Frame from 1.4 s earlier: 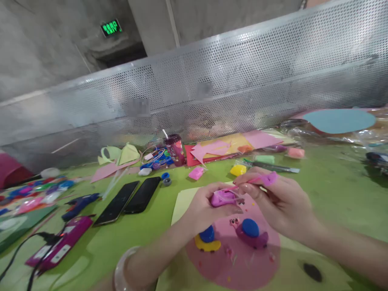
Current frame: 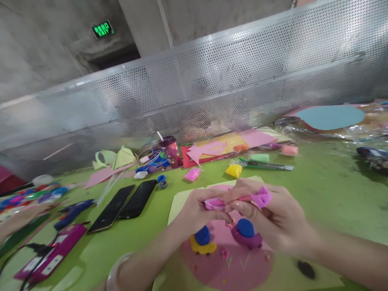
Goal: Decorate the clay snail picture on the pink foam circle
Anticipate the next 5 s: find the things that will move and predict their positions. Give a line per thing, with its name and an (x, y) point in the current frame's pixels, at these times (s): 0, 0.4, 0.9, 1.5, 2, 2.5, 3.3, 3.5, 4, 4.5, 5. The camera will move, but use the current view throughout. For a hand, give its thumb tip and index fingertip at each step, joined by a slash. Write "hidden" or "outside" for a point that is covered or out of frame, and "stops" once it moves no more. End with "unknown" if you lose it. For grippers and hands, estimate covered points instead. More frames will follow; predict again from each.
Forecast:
bag of purple clay: (214, 204) (212, 201) (216, 200) (217, 201) (215, 197) (214, 196) (212, 195) (213, 197) (212, 198) (211, 195) (212, 194)
pink sculpting stick: (244, 198) (245, 202) (250, 191) (229, 182) (248, 176) (242, 182) (238, 167) (235, 172) (227, 179) (240, 167) (231, 176)
small lump of purple clay: (261, 197) (265, 205) (268, 190) (238, 169) (272, 164) (255, 176) (250, 152) (246, 157) (235, 166) (256, 149) (239, 162)
left hand: (234, 221)/(227, 217) (232, 220)/(226, 215) (234, 218)/(233, 202) (238, 213)/(234, 210) (233, 206)/(232, 202) (233, 206)/(229, 196) (233, 208)/(227, 192) (234, 209)/(226, 192) (234, 207)/(227, 200) (234, 206)/(227, 193) (232, 201)/(228, 196)
right hand: (238, 202)/(226, 216) (241, 202)/(222, 211) (241, 193)/(235, 205) (227, 183)/(243, 202) (246, 177)/(248, 194) (239, 187)/(237, 200) (237, 166)/(246, 184) (232, 172)/(247, 190) (222, 180)/(228, 197) (240, 164)/(248, 182) (226, 176)/(232, 193)

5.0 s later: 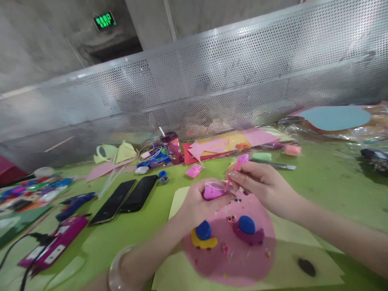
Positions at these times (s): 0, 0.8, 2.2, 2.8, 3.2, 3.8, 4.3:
pink sculpting stick: (234, 173) (233, 174) (242, 168) (239, 170) (242, 167) (238, 173) (237, 172)
small lump of purple clay: (243, 159) (242, 164) (261, 152) (255, 157) (262, 151) (256, 162) (251, 156)
left hand: (234, 198)/(230, 193) (239, 203)/(233, 198) (240, 204)/(238, 194) (241, 204)/(239, 194) (243, 205)/(241, 195) (242, 206)/(238, 197) (240, 203)/(237, 195)
right hand: (230, 173)/(235, 190) (227, 177)/(231, 194) (238, 167)/(241, 182) (236, 170)/(238, 186) (242, 165)/(242, 182) (235, 172)/(236, 189) (235, 170)/(240, 187)

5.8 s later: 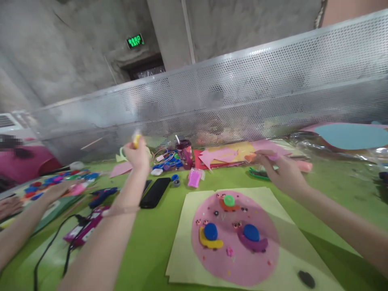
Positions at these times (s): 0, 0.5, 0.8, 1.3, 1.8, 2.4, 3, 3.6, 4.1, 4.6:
bag of purple clay: (195, 178) (195, 178) (195, 178) (196, 173) (222, 188) (228, 191) (240, 182) (235, 184) (284, 144) (326, 165)
pink sculpting stick: (264, 158) (256, 162) (255, 165) (252, 175) hidden hidden hidden hidden (260, 189) (260, 189)
bag of yellow clay: (162, 186) (75, 197) (75, 197) hidden hidden hidden hidden hidden hidden hidden
small lump of purple clay: (272, 157) (264, 164) (260, 164) (245, 173) (245, 184) stops
right hand: (261, 157)/(255, 155) (253, 165)/(247, 165) (250, 166)/(244, 165) (250, 182)/(249, 178) (239, 174)/(239, 177) (235, 180)/(238, 186) (247, 170)/(248, 175) (241, 174)/(242, 179) (289, 140)/(286, 140) (309, 143)/(306, 140)

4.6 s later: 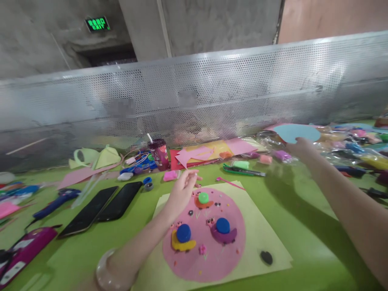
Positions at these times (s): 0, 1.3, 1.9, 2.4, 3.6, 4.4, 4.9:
small lump of purple clay: (219, 179) (203, 180) (198, 179) (204, 179) stops
left hand: (198, 173)/(199, 172) (205, 179)/(205, 178) (202, 178)/(203, 176) (205, 178)/(207, 178) stops
right hand: (270, 139)/(267, 136) (213, 179)/(208, 184) (213, 178)/(213, 173) (206, 184)/(203, 176) (211, 176)/(209, 181) (212, 178)/(206, 178) (209, 180)/(204, 181)

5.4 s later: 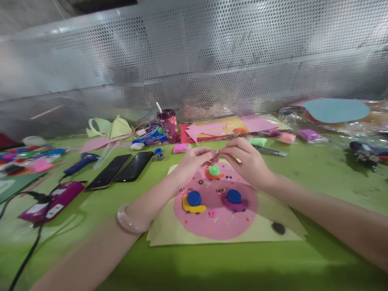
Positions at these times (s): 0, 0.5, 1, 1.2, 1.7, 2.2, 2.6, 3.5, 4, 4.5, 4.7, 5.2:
small lump of purple clay: (218, 152) (216, 152) (216, 153) (216, 152) (219, 150) (219, 152) (215, 151) (207, 144) stops
tiny purple clay petal: hidden hidden hidden (221, 152) (222, 150) (221, 152) (224, 145) (234, 225) (232, 228) (231, 229) (232, 229) (236, 231)
left hand: (215, 151)/(217, 153) (217, 152)/(219, 154) (217, 152)/(217, 154) (217, 151)/(216, 154) (216, 150)/(217, 153) (216, 152)/(218, 154) (212, 149)/(215, 150) (206, 144)/(207, 146) stops
right hand: (222, 154)/(219, 156) (222, 155)/(217, 155) (222, 154)/(218, 155) (224, 154)/(221, 156) (227, 154)/(220, 153) (225, 155)/(220, 154) (229, 147)/(224, 148) (243, 230)/(234, 227) (241, 229)/(233, 230) (247, 240)/(234, 241) (249, 236)/(232, 232) (257, 234)/(233, 221)

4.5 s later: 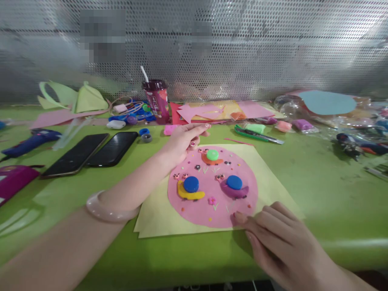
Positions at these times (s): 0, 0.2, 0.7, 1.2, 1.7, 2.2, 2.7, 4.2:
small lump of purple clay: (208, 125) (208, 125) (209, 125) (209, 126) (213, 131) (220, 131) (224, 134) (219, 133)
left hand: (208, 127)/(208, 129) (208, 127)/(208, 130) (209, 126)/(210, 129) (210, 126)/(210, 128) (214, 128)/(214, 132) (218, 124)/(218, 134) (224, 134)/(224, 144) (219, 129)/(217, 138)
right hand: (253, 228)/(239, 230) (256, 225)/(239, 222) (268, 225)/(243, 212) (289, 221)/(260, 211) (298, 209)/(275, 210) (242, 131)/(235, 126) (233, 135)/(228, 136) (230, 146)/(229, 148)

